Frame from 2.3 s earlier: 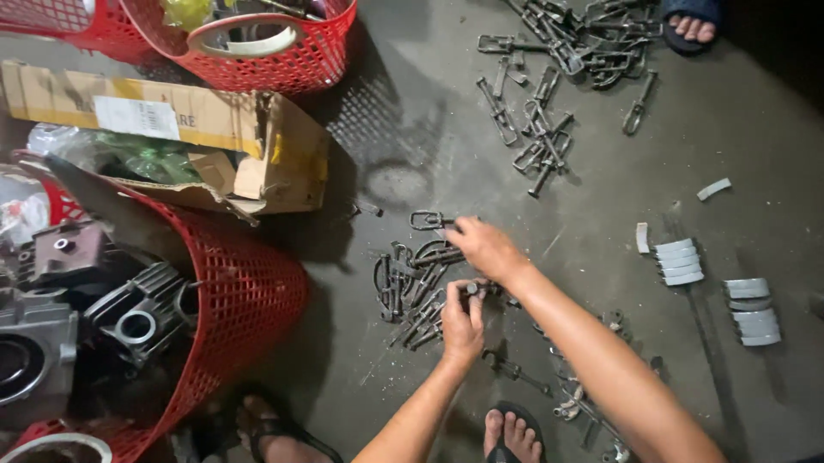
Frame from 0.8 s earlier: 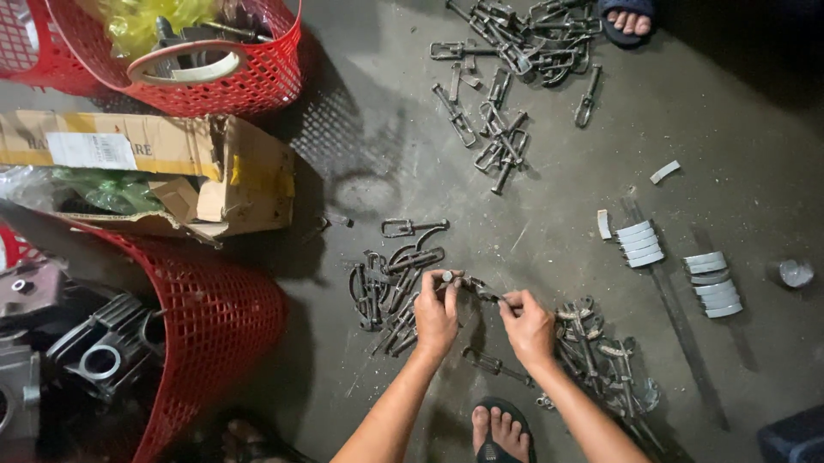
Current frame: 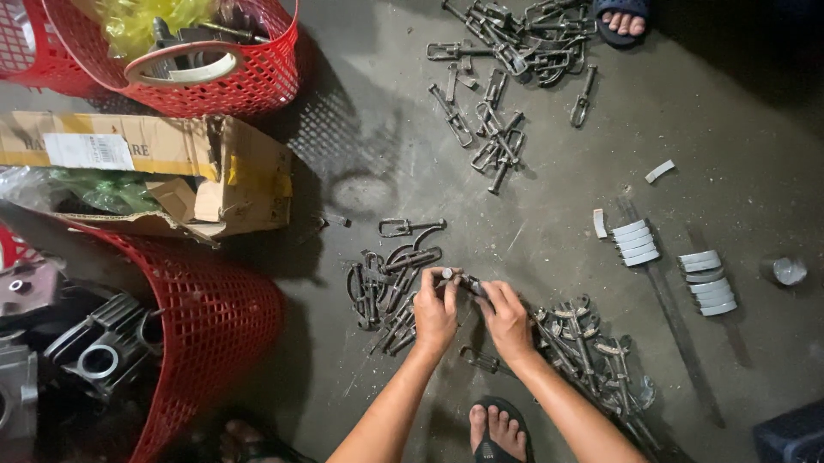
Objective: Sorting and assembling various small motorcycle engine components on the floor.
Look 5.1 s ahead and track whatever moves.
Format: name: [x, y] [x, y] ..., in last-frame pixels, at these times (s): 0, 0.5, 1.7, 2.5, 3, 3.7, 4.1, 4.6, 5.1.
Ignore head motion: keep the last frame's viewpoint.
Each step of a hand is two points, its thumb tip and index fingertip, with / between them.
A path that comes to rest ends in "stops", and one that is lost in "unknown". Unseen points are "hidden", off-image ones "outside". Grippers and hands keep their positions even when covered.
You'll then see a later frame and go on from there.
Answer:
metal screw clamp with curved shoe: [456, 279] [467, 279] [477, 287] [460, 423] outside outside outside outside outside
left hand: [455, 277]/[446, 272] [464, 287]/[460, 268] [478, 293]/[454, 267] [439, 447]/[418, 406] outside outside outside outside outside
right hand: [480, 301]/[485, 282] [480, 290]/[480, 265] [486, 299]/[492, 288] [459, 412]/[456, 365] outside outside outside outside outside

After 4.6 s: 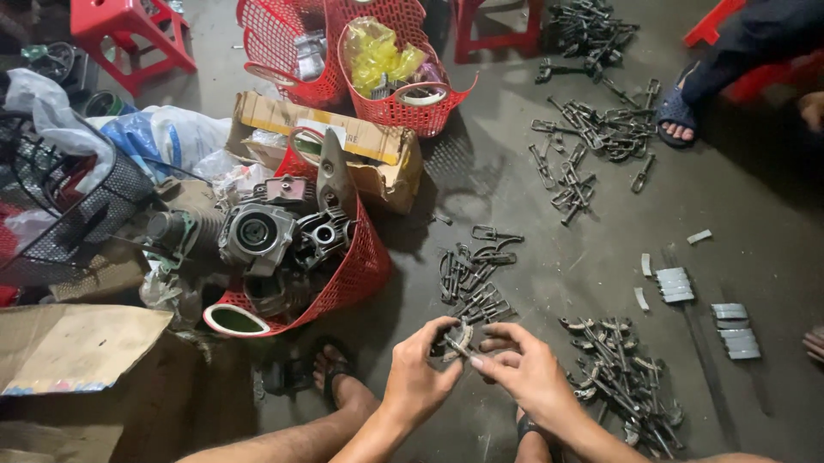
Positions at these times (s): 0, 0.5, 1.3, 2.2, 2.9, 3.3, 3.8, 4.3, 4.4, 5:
metal screw clamp with curved shoe: [470, 355] [462, 347] [463, 343] [466, 342] [460, 334] [461, 337] [463, 335] [463, 335] [463, 336] [460, 348]
left hand: [458, 357]/[454, 319] [445, 352]/[440, 312] [442, 337]/[429, 299] [445, 341]/[436, 303] [442, 339]/[433, 303] [443, 338]/[434, 302] [443, 343]/[435, 306] [446, 348]/[439, 307] [447, 347]/[438, 307] [466, 359]/[433, 284]
right hand: [482, 359]/[487, 332] [488, 381]/[487, 374] [492, 360]/[488, 368] [479, 366]/[489, 338] [489, 356]/[492, 351] [479, 364]/[491, 335] [501, 350]/[499, 355] [488, 356]/[489, 346] [493, 354]/[490, 352] [486, 371]/[492, 354]

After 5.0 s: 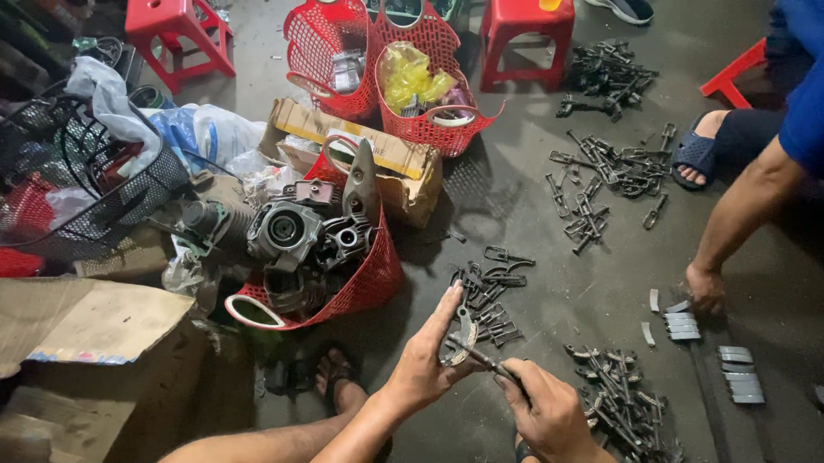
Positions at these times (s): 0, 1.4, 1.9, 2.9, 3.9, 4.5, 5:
metal screw clamp with curved shoe: [478, 355] [498, 379] [500, 383] [497, 382] [480, 356] stops
left hand: [483, 367]/[456, 289] [480, 387]/[487, 343] [473, 387]/[490, 347] [483, 389]/[482, 351] [468, 366]/[464, 320] [476, 368]/[475, 315] [465, 354]/[465, 332]
right hand: [502, 379]/[508, 364] [501, 357]/[497, 350] [502, 362]/[495, 351] [495, 360]/[491, 352] [488, 383]/[497, 375] [486, 388]/[499, 395] [524, 324]/[517, 342]

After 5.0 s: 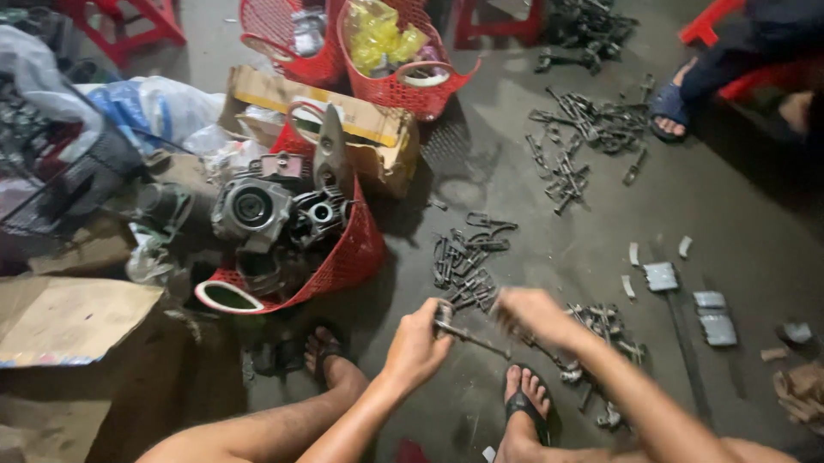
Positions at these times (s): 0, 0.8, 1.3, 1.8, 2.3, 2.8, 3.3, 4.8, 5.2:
metal screw clamp with curved shoe: [463, 336] [448, 303] [444, 327] [454, 334] [451, 324] [446, 304] [447, 285] [571, 331] hidden
metal screw clamp with loop frame: [541, 349] [521, 284] [485, 322] [487, 334] [496, 324] [499, 303] [502, 290] hidden [505, 312]
left hand: [446, 330]/[445, 308] [436, 309]/[429, 289] [445, 343]/[451, 328] [450, 351]/[469, 339] [449, 336]/[450, 316] [444, 302]/[441, 281] [441, 290]/[440, 266] [449, 274]/[444, 269] [471, 238]/[455, 235]
right hand: [505, 296]/[499, 314] [522, 275]/[524, 278] [469, 328]/[478, 309] [476, 334]/[484, 321] [479, 314]/[491, 315] [489, 286]/[493, 289] [490, 271]/[497, 275] [568, 346]/[578, 338] [498, 315]/[511, 302]

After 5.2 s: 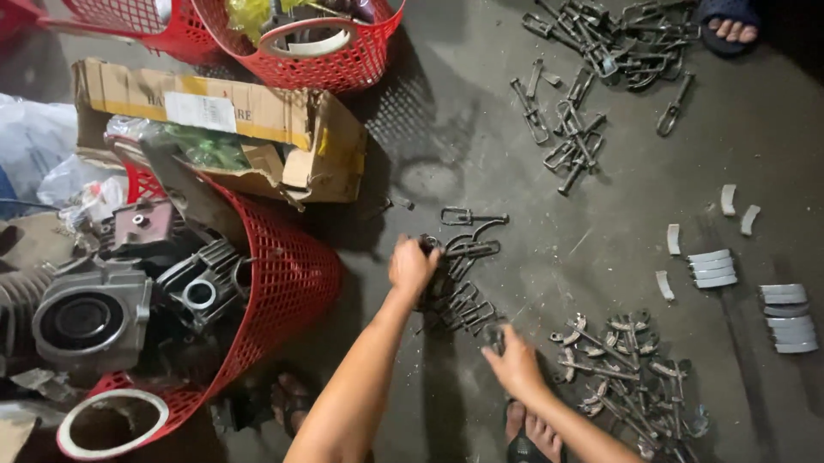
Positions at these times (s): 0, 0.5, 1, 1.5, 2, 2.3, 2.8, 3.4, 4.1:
metal screw clamp with loop frame: [496, 341] [480, 367] stops
metal screw clamp with curved shoe: hidden hidden hidden hidden hidden hidden [415, 291] [476, 289] [494, 275]
curved grey friction pad: hidden hidden hidden hidden hidden hidden hidden [688, 284] [526, 287]
left hand: [440, 252]/[421, 249] [414, 292]/[404, 287] [442, 243]/[449, 218] [395, 280]/[374, 267] [409, 276]/[390, 269] [391, 273]/[375, 262] [419, 291]/[416, 282] [457, 285]/[459, 283] [493, 278]/[493, 270]
right hand: [486, 348]/[502, 328] [501, 368]/[504, 359] [516, 341]/[516, 337] [523, 351]/[521, 348] [518, 357]/[516, 354] [530, 343]/[526, 341] [725, 294]/[740, 280] [711, 291]/[714, 276] [543, 300]/[548, 286]

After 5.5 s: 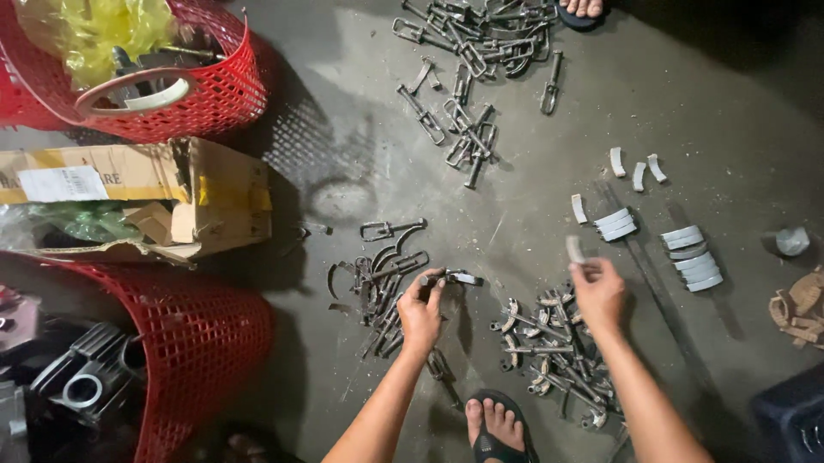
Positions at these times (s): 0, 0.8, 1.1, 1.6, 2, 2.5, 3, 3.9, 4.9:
metal screw clamp with curved shoe: [444, 278] [437, 278] [439, 279] [435, 277] [438, 283] [430, 295] [433, 286] [444, 275] [448, 262]
curved grey friction pad: [575, 251] [466, 280] [463, 279] [460, 278] [459, 280] hidden hidden [469, 274] hidden
dark curved metal strip: [381, 255] [381, 255] [381, 255] [381, 255] [381, 255] [385, 255] [388, 255] [481, 278] [469, 272]
left hand: [440, 282]/[438, 273] [439, 282]/[436, 273] [439, 283]/[436, 273] [441, 282]/[438, 273] [443, 286]/[440, 273] [442, 287]/[438, 281] [444, 288]/[438, 281] [447, 277]/[443, 266] [454, 264]/[451, 250]
right hand: [573, 268]/[584, 265] [478, 279]/[474, 288] [477, 277]/[474, 288] [471, 277]/[468, 287] [458, 250]/[465, 242] [381, 244]/[383, 237] [398, 254]/[392, 250] [490, 282]/[489, 268] [484, 285]/[477, 269]

